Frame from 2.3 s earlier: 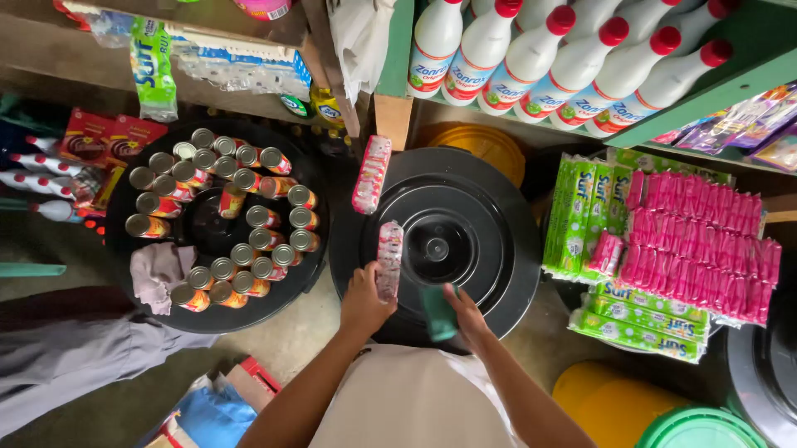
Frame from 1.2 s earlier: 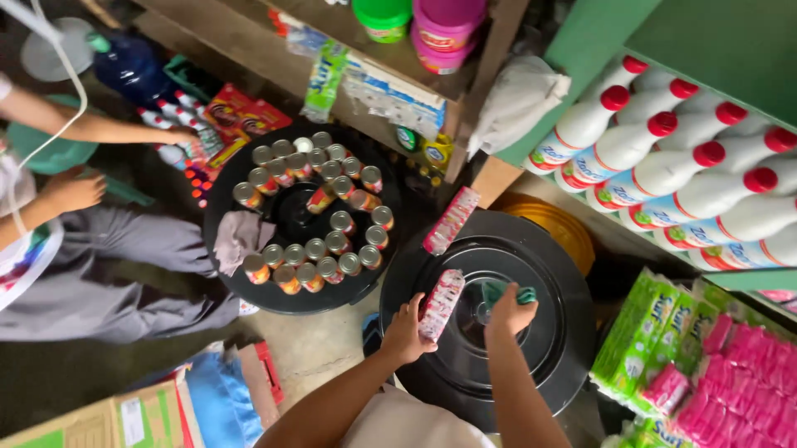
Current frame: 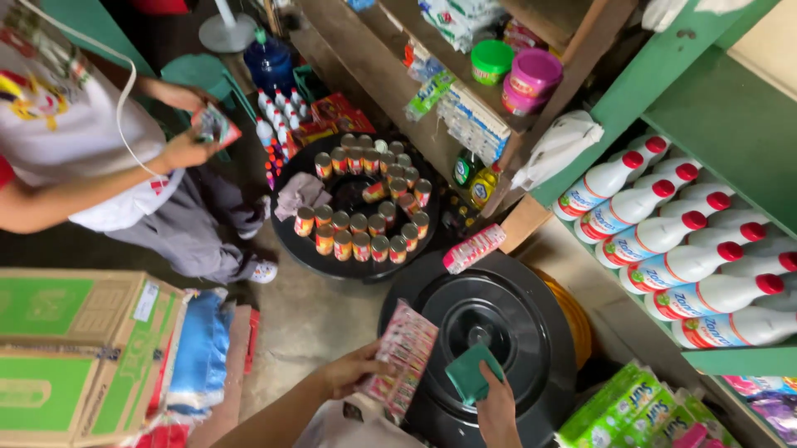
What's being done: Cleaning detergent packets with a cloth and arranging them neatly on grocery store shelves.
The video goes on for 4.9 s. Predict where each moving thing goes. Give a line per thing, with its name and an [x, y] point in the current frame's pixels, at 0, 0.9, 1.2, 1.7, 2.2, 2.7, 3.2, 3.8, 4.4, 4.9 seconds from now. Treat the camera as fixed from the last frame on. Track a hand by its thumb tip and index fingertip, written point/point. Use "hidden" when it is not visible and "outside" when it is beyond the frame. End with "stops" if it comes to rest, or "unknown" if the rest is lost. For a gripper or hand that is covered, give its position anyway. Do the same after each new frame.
pink Speed detergent pack: [401, 357] [338, 339] [348, 363] [397, 369] [377, 379] [342, 375] [324, 378] [329, 347] [352, 362] [322, 375]
green cleaning cloth: [473, 372] [321, 369] [345, 359] [367, 388] [355, 416] outside [296, 445] [292, 415] [310, 439] [319, 399]
left hand: [392, 371]/[404, 345] [319, 312]/[357, 330] [338, 336]/[368, 365] [375, 348]/[408, 364] [361, 347]/[402, 375] [312, 343]/[372, 370] [312, 355]/[345, 333] [319, 320]/[345, 341] [328, 325]/[371, 357] [312, 332]/[356, 358]
right hand: [485, 361]/[483, 352] [285, 397]/[311, 341] [328, 392]/[340, 330] [367, 419]/[371, 363] outside/[369, 394] outside/[313, 436] outside/[291, 432] [281, 433]/[285, 400] [303, 433]/[314, 414] [313, 402]/[323, 385]

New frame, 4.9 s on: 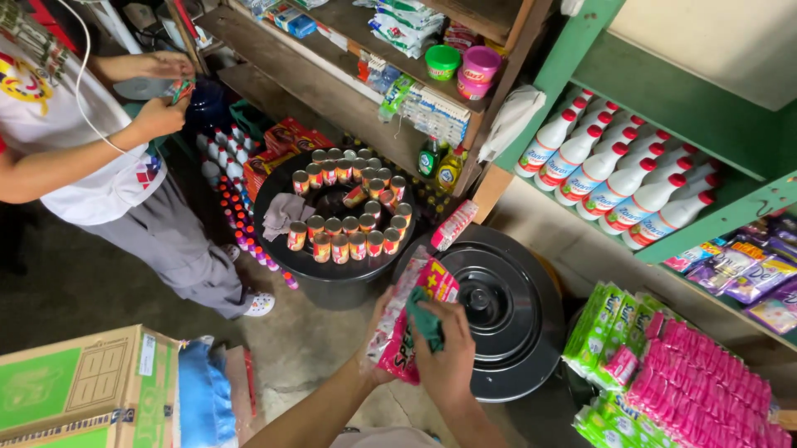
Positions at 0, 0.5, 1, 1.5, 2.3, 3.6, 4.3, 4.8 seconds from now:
pink Speed detergent pack: [408, 316] [418, 324] [418, 314] [433, 316] [423, 298] [405, 272] [445, 269] [476, 309]
green cleaning cloth: [426, 320] [467, 271] [451, 279] [467, 295] [468, 299] [437, 337] [431, 320] [575, 284]
left hand: [389, 285]/[432, 295] [399, 297]/[435, 307] [403, 284]/[441, 296] [418, 283]/[452, 295] [415, 266]/[460, 265] [369, 251]/[412, 247] [417, 252]/[459, 263] [472, 304]/[495, 277]
right hand: [420, 327]/[428, 306] [458, 269]/[469, 261] [445, 287]/[461, 270] [460, 314]/[470, 285] [464, 296]/[471, 288] [432, 331]/[449, 319] [437, 335]/[436, 309] [579, 291]/[588, 273]

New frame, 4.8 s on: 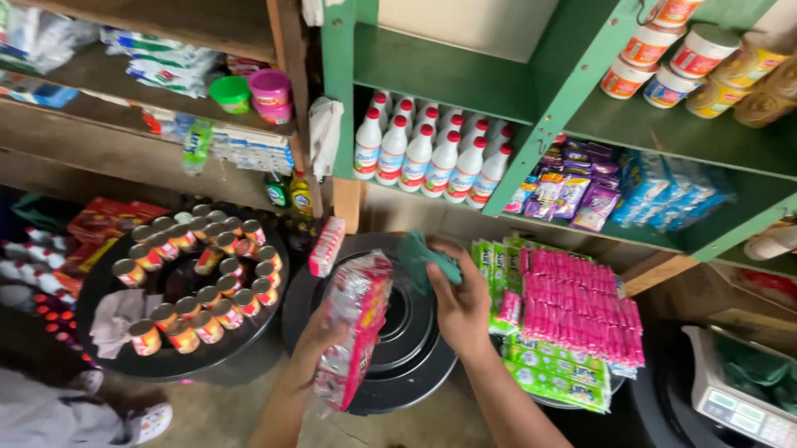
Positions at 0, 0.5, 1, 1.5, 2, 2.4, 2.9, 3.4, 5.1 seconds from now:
pink Speed detergent pack: [354, 329] [354, 225] outside outside hidden hidden hidden hidden hidden
green cleaning cloth: [425, 261] [374, 173] [446, 49] outside hidden hidden hidden hidden hidden
left hand: [344, 328]/[363, 287] [342, 226]/[371, 185] outside outside outside outside outside outside unknown
right hand: [430, 267]/[430, 247] [390, 189]/[382, 175] [417, 63]/outside outside outside outside outside outside unknown

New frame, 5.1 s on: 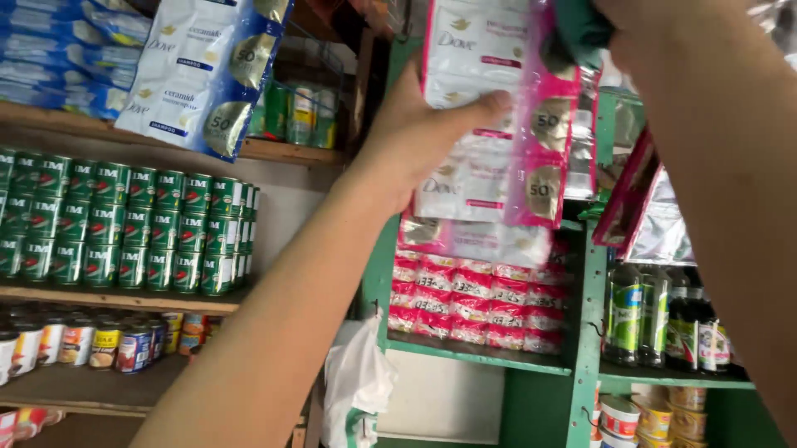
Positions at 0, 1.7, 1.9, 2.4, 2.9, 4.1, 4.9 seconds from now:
green cleaning cloth: [580, 30] hidden outside outside outside outside outside

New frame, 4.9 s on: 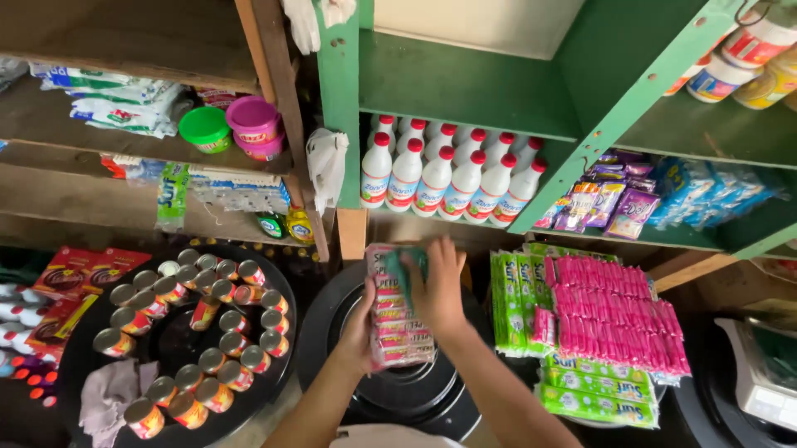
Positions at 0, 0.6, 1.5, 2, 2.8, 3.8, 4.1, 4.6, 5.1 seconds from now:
pink Speed detergent pack: [400, 306] [397, 289] [381, 312] [392, 316] [404, 315] [397, 294] [389, 270] [385, 232] [362, 240]
green cleaning cloth: [406, 270] [416, 250] [390, 312] [425, 311] [404, 324] [428, 264] [421, 308] [428, 330] [386, 294]
left hand: [364, 278]/[404, 276] [358, 267]/[402, 261] [351, 282]/[386, 278] [361, 286]/[398, 286] [385, 285]/[418, 285] [366, 272]/[403, 258] [353, 239]/[408, 217] [343, 216]/[392, 189] [313, 223]/[354, 197]
right hand: [403, 266]/[411, 254] [409, 245]/[421, 237] [385, 304]/[397, 291] [417, 301]/[422, 294] [404, 315]/[415, 301] [419, 252]/[433, 246] [406, 292]/[420, 275] [441, 301]/[441, 296] [389, 280]/[395, 284]

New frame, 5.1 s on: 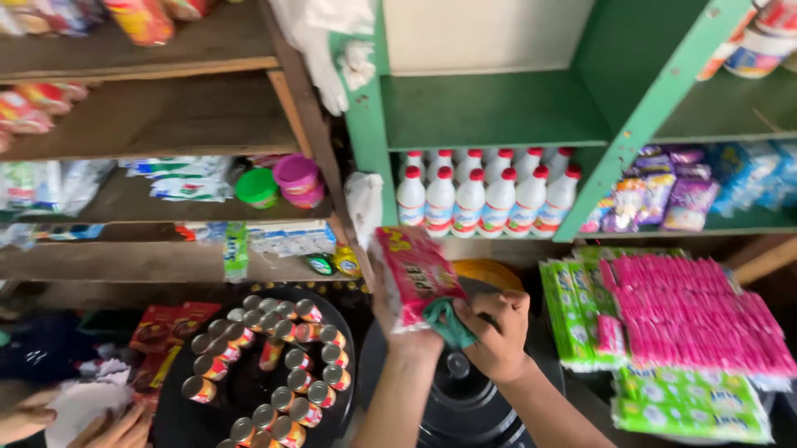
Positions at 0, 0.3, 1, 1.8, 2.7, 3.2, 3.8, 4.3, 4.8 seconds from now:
pink Speed detergent pack: [416, 276] [413, 286] [435, 346] [428, 301] outside outside outside outside outside
green cleaning cloth: [450, 322] [507, 306] [489, 289] [470, 380] hidden hidden hidden hidden hidden
left hand: [376, 262]/[409, 236] [369, 266]/[409, 242] [415, 326]/[435, 268] [381, 284]/[416, 252] outside outside outside outside outside
right hand: [450, 310]/[456, 313] [499, 298]/[519, 289] [469, 281]/[474, 276] [489, 358]/[507, 323] outside outside outside outside outside

